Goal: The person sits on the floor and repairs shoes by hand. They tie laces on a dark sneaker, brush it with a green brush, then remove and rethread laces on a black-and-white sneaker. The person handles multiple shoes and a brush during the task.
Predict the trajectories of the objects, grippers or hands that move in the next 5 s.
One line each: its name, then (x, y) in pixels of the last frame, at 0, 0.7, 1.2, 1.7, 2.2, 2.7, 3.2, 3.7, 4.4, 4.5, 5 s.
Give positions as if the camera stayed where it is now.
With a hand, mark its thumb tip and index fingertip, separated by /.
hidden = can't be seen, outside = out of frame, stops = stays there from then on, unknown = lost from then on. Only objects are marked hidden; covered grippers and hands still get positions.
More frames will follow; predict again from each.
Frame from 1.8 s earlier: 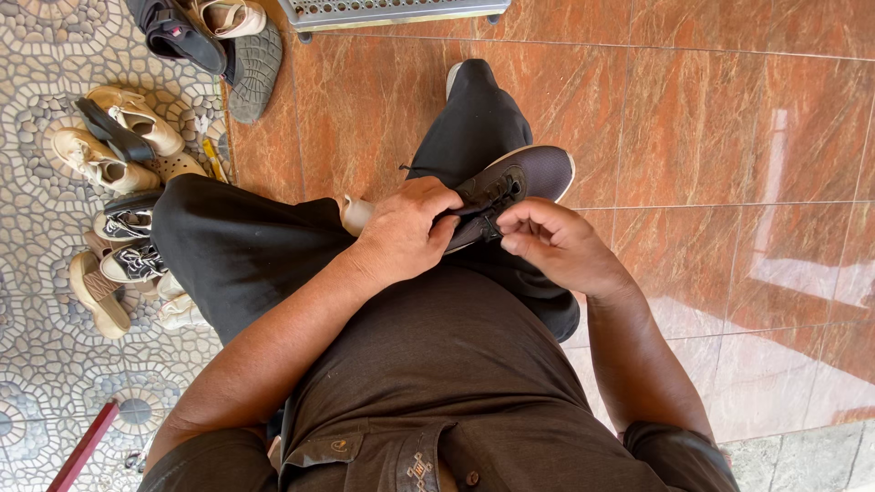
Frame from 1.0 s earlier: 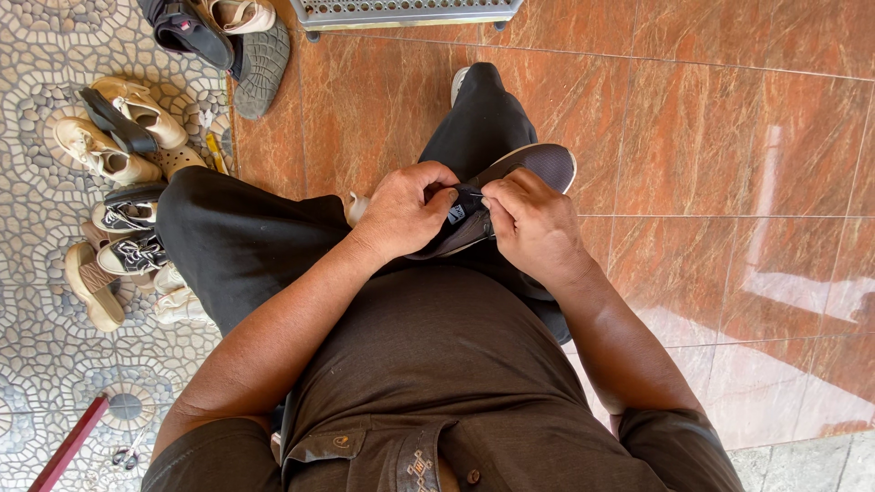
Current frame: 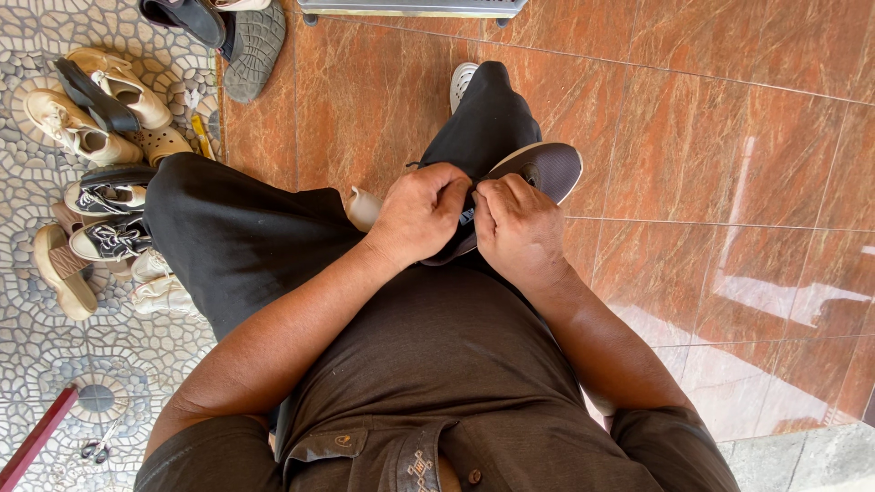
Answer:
black shoelace: (474, 187) (488, 201) (487, 199) (467, 184) (495, 197) (495, 197) (495, 197) (478, 186) (505, 191) (534, 177) (565, 187)
left hand: (458, 188)/(465, 194) (462, 189)/(466, 196) (443, 181)/(443, 179) (277, 119)/(280, 90) (271, 119)/(269, 114) (469, 236)/(461, 214) (456, 191)/(452, 221) (463, 197)/(461, 226) (455, 187)/(460, 212) stops
right hand: (479, 193)/(483, 189) (507, 172)/(509, 169) (522, 136)/(537, 149) (526, 142)/(537, 149) (523, 137)/(537, 146) (546, 142)/(557, 148) (546, 153)/(553, 145) (489, 185)/(490, 185) (571, 159)/(569, 112) (671, 116)/(671, 93) (867, 150)/(837, 161)

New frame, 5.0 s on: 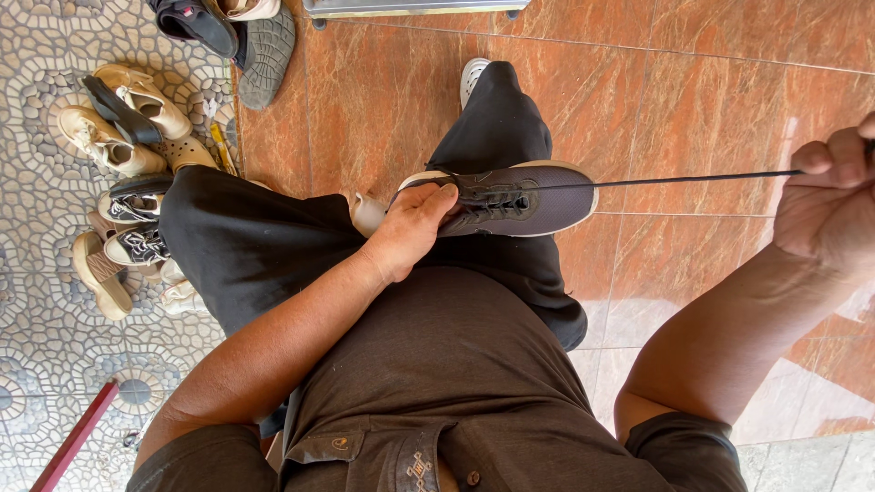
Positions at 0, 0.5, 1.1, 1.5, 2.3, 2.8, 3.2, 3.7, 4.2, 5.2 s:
dark purple-gray sneaker with white sole: (498, 201) (488, 193) (491, 233) (493, 231) (491, 216) (492, 213) (487, 208) (485, 201) (472, 210) (472, 203)
black shoelace: (574, 186) (491, 187) (480, 222) (484, 226) (457, 210) (454, 200) (479, 225) (526, 258) (470, 217) (478, 212)
left hand: (452, 188)/(462, 212) (456, 222)/(466, 206) (462, 237)/(463, 225) (461, 232)/(472, 225) (452, 225)/(463, 216) (452, 215)/(460, 215) (451, 212)/(457, 209) (456, 231)/(462, 204) (445, 254)/(455, 234) (417, 214)/(418, 201)
right hand: outside/(874, 154) (565, 167)/(556, 173) (491, 203)/(487, 207) (496, 211)/(486, 215) (477, 218)/(461, 197) (465, 218)/(463, 217) (618, 256)/(587, 228) (755, 355)/(733, 354) (482, 228)/(489, 175) (487, 232)/(489, 186)

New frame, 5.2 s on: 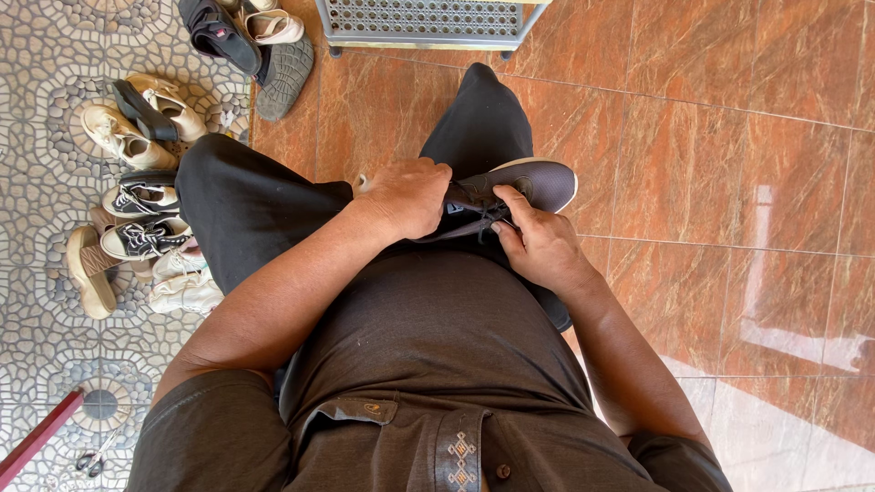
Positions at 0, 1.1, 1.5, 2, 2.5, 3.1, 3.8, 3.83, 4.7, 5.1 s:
dark purple-gray sneaker with white sole: (485, 198) (490, 144) (487, 155) (483, 158) (481, 156) (475, 154) (463, 136) (461, 136) (473, 130) (468, 132)
black shoelace: (489, 209) (483, 151) (477, 155) (479, 150) (476, 157) (470, 162) (463, 153) (462, 153) (476, 154) (481, 165)
left hand: (436, 206)/(436, 197) (444, 201)/(442, 185) (455, 204)/(444, 148) (441, 168)/(433, 122) (440, 183)/(441, 183) (436, 195)/(441, 203) (471, 212)/(476, 217) (471, 208)/(474, 217) (487, 206)/(480, 228) (495, 200)/(494, 219)
right hand: (498, 226)/(500, 184) (497, 196)/(503, 190) (495, 184)/(496, 174) (492, 194)/(495, 191) (491, 197)/(491, 200) (490, 216)/(493, 222) (499, 216)/(492, 221) (492, 221)/(486, 225) (485, 203)/(484, 184) (476, 198)/(479, 176)

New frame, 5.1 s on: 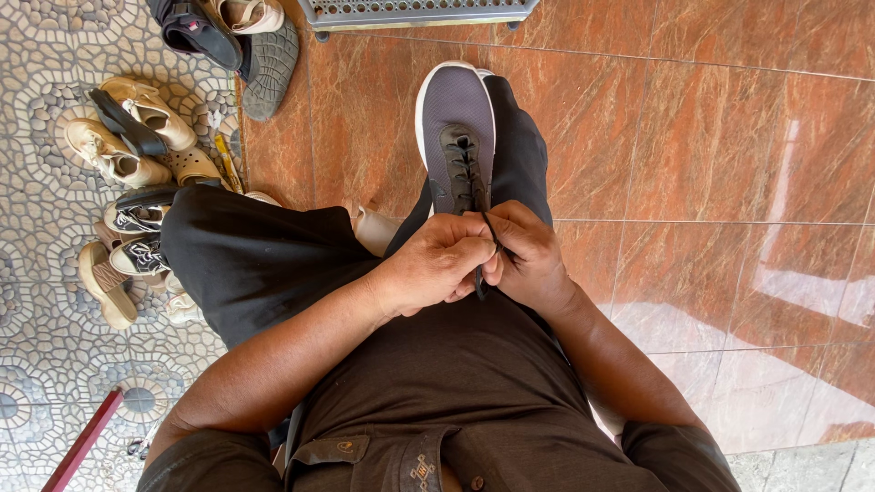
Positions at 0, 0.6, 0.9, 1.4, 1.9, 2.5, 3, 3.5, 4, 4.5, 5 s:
dark purple-gray sneaker with white sole: (459, 164) (484, 173) (473, 169) (458, 171) (443, 173) (460, 176) (476, 179) stops
black shoelace: (474, 202) (492, 207) (470, 214) (481, 189) (454, 176) (502, 210) (481, 190) (481, 194) (477, 198) (480, 188) (483, 182)
left hand: (490, 244)/(488, 269) (464, 188)/(470, 206) (473, 180)/(479, 192) (469, 214)/(471, 206) (455, 221)/(463, 206) (493, 222)/(498, 226) (484, 189)/(482, 195) (473, 190)/(475, 198) (470, 198)/(472, 206) (470, 197)/(471, 204) (454, 193)/(457, 200)
right hand: (471, 236)/(473, 214) (510, 229)/(506, 233) (485, 242)/(486, 237) (497, 148)/(486, 154) (441, 176)/(457, 184) (495, 144)/(484, 152) (583, 153)/(585, 134) (482, 200)/(477, 177) (476, 208)/(478, 202) (517, 188)/(506, 176) (563, 166)/(555, 155)

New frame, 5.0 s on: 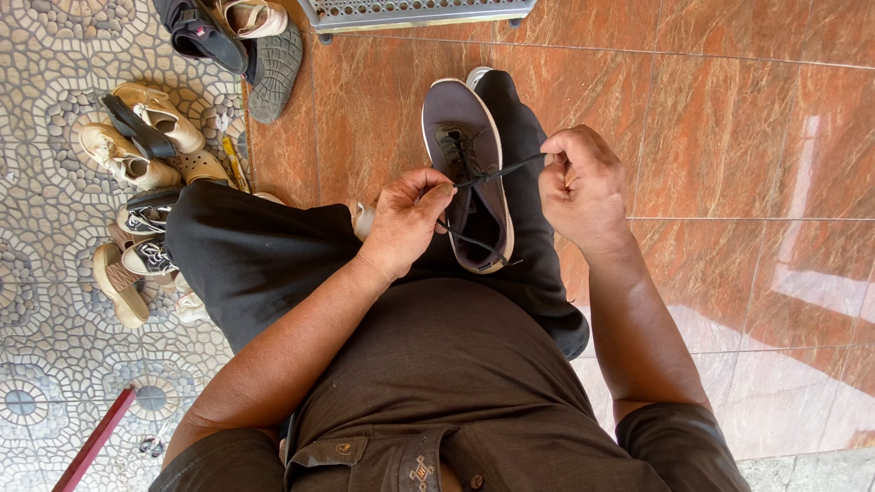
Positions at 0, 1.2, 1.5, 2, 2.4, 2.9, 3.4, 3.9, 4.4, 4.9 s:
dark purple-gray sneaker with white sole: (468, 174) (492, 168) (493, 167) (492, 163) (495, 164) (506, 162) (508, 164) (491, 167) stops
black shoelace: (479, 178) (496, 182) (499, 180) (495, 180) (493, 181) (531, 166) (507, 172) (473, 191) (480, 207) (469, 199)
left hand: (451, 189)/(455, 196) (459, 209)/(459, 215) (460, 204)/(457, 212) (468, 218)/(465, 238) (480, 217)/(470, 243) (534, 187)/(525, 151) (520, 148)/(534, 137) (447, 207)/(443, 198) (472, 232)/(469, 216) (464, 204)/(470, 204)
right hand: (560, 158)/(550, 147) (537, 171)/(530, 167) (564, 157)/(559, 152) (460, 245)/(481, 233) (474, 238)/(476, 230) (486, 241)/(474, 223) (480, 248)/(480, 244) (479, 241)/(479, 241) (486, 233)/(492, 233) (481, 255)/(491, 265)

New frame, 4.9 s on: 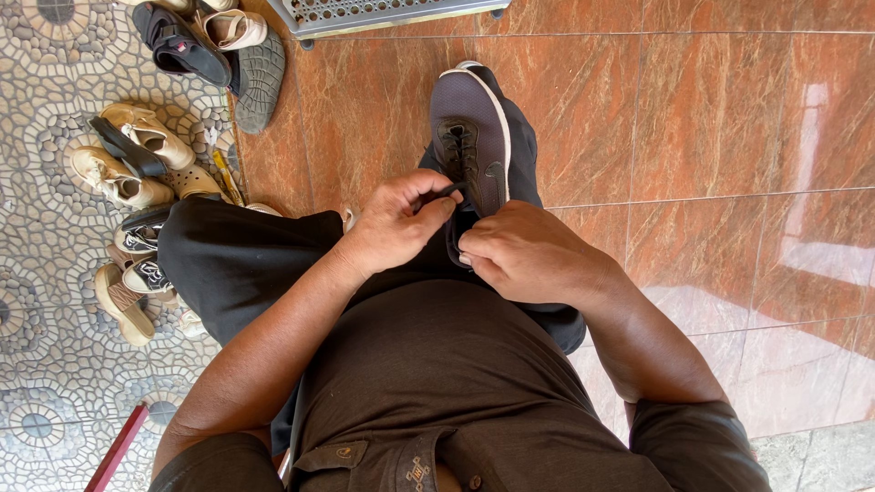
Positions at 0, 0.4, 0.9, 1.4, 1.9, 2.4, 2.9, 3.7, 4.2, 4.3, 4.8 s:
black shoelace: (457, 198) (459, 204) (452, 179) (455, 177) (459, 162) (456, 193) (460, 196) (465, 183) (471, 176) stops
left hand: (452, 203)/(458, 203) (459, 232)/(458, 219) (451, 214)/(453, 199) (457, 218)/(465, 198) (454, 200)/(454, 207) (448, 193)/(452, 200) (446, 193)/(449, 198) (431, 187)/(426, 192) (410, 165)/(407, 166) (400, 164)/(412, 178) (482, 228)/(465, 196)
right hand: (471, 255)/(481, 264) (468, 191)/(470, 190) (458, 192)/(453, 184) (460, 192)/(454, 186) (472, 158)/(474, 135) (455, 213)/(469, 195) (479, 204)/(483, 206) (539, 190)/(542, 191) (538, 187)/(542, 191) (530, 190)/(536, 193) (526, 192)/(528, 189)

